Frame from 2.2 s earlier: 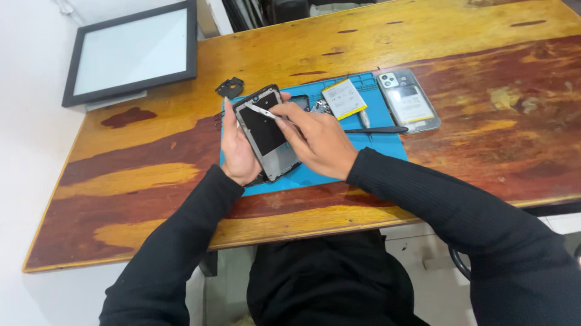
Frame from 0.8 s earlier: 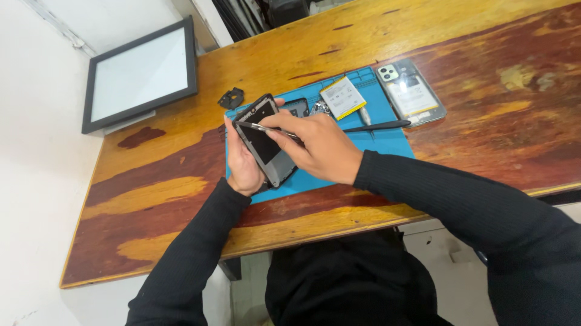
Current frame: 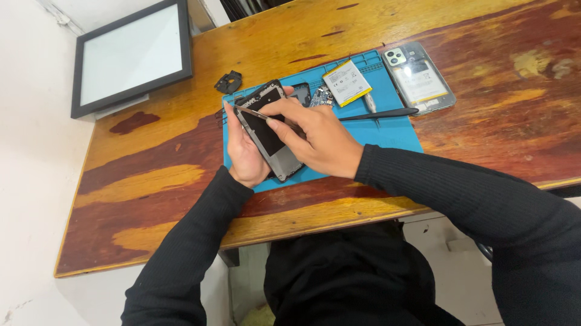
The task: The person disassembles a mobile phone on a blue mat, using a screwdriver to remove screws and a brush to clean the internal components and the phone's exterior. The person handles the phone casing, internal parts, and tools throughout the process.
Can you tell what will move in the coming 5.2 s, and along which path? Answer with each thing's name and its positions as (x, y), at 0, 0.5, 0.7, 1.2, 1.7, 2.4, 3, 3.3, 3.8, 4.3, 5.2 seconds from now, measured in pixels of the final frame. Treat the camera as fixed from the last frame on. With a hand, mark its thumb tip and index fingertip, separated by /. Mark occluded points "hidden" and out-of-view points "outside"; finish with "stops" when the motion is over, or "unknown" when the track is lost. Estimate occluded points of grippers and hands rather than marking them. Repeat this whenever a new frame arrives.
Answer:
phone midframe with black panel: (270, 130) (269, 129) (268, 129) (265, 128) (257, 125) (223, 114) (258, 133) (260, 135) (260, 133) (265, 133) (269, 133)
thin metal pry tool: (261, 117) (260, 118) (259, 120) (260, 129) (254, 131) (265, 108) (274, 88) (279, 86) (278, 85) (277, 85) (293, 105)
left hand: (220, 103)/(285, 91) (219, 104)/(283, 91) (219, 104)/(282, 91) (217, 111)/(278, 88) (208, 102)/(270, 86) (142, 107)/(221, 88) (208, 94)/(272, 90) (209, 95)/(274, 92) (211, 96)/(271, 90) (222, 100)/(271, 90) (236, 108)/(269, 92)
right hand: (275, 124)/(263, 113) (272, 126)/(266, 117) (271, 127)/(266, 122) (268, 137)/(260, 131) (270, 144)/(261, 131) (275, 195)/(276, 188) (298, 101)/(282, 80) (300, 100)/(283, 79) (298, 100)/(285, 78) (297, 100)/(282, 76) (305, 107)/(276, 89)

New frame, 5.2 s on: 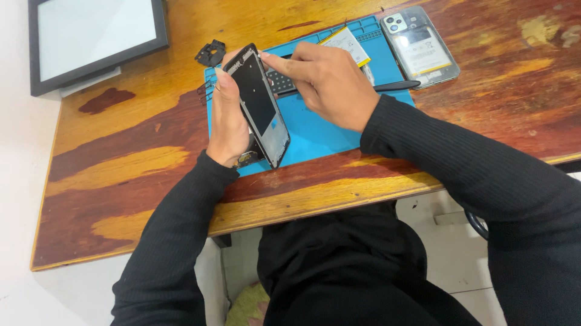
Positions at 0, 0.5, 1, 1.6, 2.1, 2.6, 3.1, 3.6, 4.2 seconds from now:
phone midframe with black panel: (258, 106) (276, 123) (260, 113) (263, 111) (258, 109) (241, 108) (246, 108) (238, 116) (234, 118)
thin metal pry tool: (284, 74) (292, 85) hidden hidden hidden hidden hidden hidden (383, 65)
silver precision screwdriver: (369, 76) (369, 76) (369, 76) (369, 76) (369, 76) (369, 76) (369, 76) (354, 69) (314, 19)
left hand: (219, 76)/(256, 58) (237, 107)/(273, 81) (219, 75)/(266, 73) (229, 70)/(261, 71) (220, 72)/(255, 67) (201, 70)/(236, 62) (208, 69)/(238, 59) (194, 74)/(227, 38) (175, 71)/(234, 41)
right hand: (296, 76)/(264, 54) (303, 97)/(287, 88) (290, 80)/(269, 61) (302, 89)/(273, 69) (306, 108)/(279, 96) (387, 20)/(385, 21) (369, 62)/(385, 65) (358, 70)/(379, 68) (327, 8)/(347, 6)

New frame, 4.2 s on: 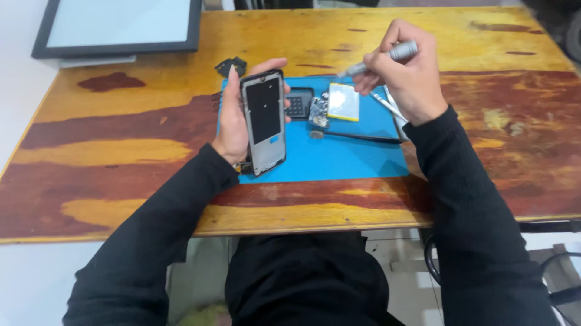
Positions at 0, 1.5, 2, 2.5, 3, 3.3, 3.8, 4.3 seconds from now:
phone midframe with black panel: (264, 122) (279, 123) (282, 123) (273, 124) (267, 122) stops
silver precision screwdriver: (377, 61) (298, 101) (306, 109) (295, 136) (291, 149) (293, 155) (295, 156) (303, 156)
left hand: (229, 68)/(282, 60) (249, 82)/(294, 68) (251, 85)/(295, 72) (243, 85)/(283, 88) (232, 85)/(279, 95) (227, 86)/(275, 98) (233, 87)/(279, 96) (235, 86)/(283, 94)
right hand: (366, 57)/(381, 59) (296, 121)/(284, 96) (298, 131)/(284, 107) (296, 152)/(278, 136) (293, 163)/(275, 148) (295, 169)/(279, 155) (290, 167)/(280, 157) (292, 163)/(270, 152)

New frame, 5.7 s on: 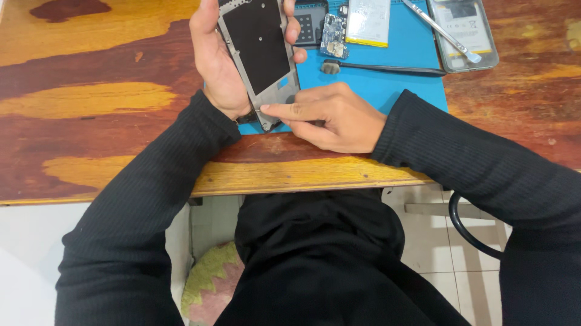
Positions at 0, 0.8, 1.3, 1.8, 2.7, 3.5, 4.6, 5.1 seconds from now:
phone midframe with black panel: (259, 53) (257, 54) (257, 54) (256, 52) (262, 55) (266, 60) stops
silver precision screwdriver: (313, 122) (313, 125) (315, 126) (311, 129) hidden (333, 97) (317, 113) (318, 115)
left hand: (202, 1)/(273, 14) (200, 2)/(270, 18) outside/(268, 15) outside/(267, 13) outside/(278, 15) (215, 10)/(284, 7) (215, 12)/(283, 3) (219, 14)/(285, 8)
right hand: (293, 124)/(261, 108) (293, 126)/(263, 111) (294, 126)/(264, 110) (293, 130)/(264, 113) (302, 137)/(279, 131) (325, 106)/(320, 99) (307, 126)/(300, 118) (302, 128)/(299, 118)

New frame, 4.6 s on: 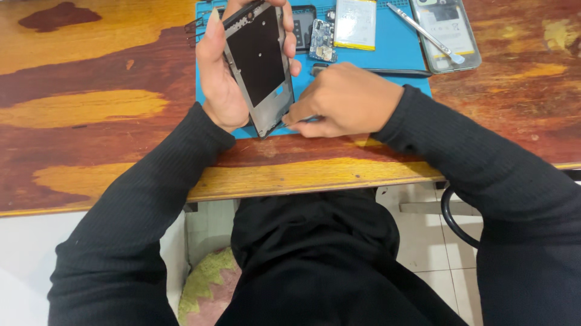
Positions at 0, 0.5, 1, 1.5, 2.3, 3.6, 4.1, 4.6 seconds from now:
phone midframe with black panel: (260, 67) (261, 69) (259, 65) (262, 65) (265, 65) (268, 72) (273, 72) (274, 72)
silver precision screwdriver: (310, 118) (311, 120) (320, 32) (308, 24) hidden (321, 14) (333, 45) (324, 52)
left hand: (209, 21)/(276, 12) (213, 23)/(277, 17) (205, 0)/outside (209, 1)/outside (219, 10)/outside outside (217, 1)/outside (221, 8)/outside
right hand: (300, 131)/(293, 123) (295, 133)/(293, 123) (313, 34)/outside (306, 32)/outside (313, 49)/(295, 6) (331, 23)/outside (308, 33)/(318, 18) (290, 36)/(287, 12)

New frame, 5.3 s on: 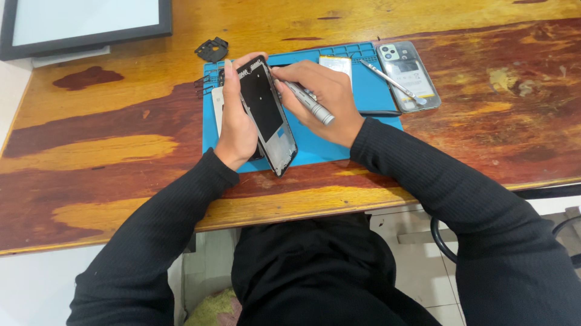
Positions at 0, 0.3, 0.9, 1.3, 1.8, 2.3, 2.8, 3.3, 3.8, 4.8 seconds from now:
phone midframe with black panel: (267, 116) (269, 116) (282, 119) (273, 117) (275, 118) (275, 117) (278, 120) (250, 96) (254, 93) (251, 90)
silver precision screwdriver: (305, 100) (310, 102) (317, 110) (321, 108) (323, 111) (323, 111) (331, 102) (328, 132) (321, 148) (313, 152)
left hand: (227, 71)/(264, 61) (229, 74)/(265, 61) (251, 91)/(281, 69) (239, 75)/(272, 59) (241, 77)/(274, 61) (240, 76)/(273, 59) (250, 92)/(273, 69) (204, 47)/(244, 37) (208, 42)/(249, 38) (203, 37)/(249, 44)
right hand: (279, 88)/(276, 72) (281, 87)/(283, 79) (298, 105)/(295, 91) (295, 99)/(294, 85) (295, 97)/(296, 87) (294, 97)/(297, 87) (304, 96)/(308, 87) (313, 137)/(301, 117) (307, 150)/(303, 138) (300, 151)/(297, 139)

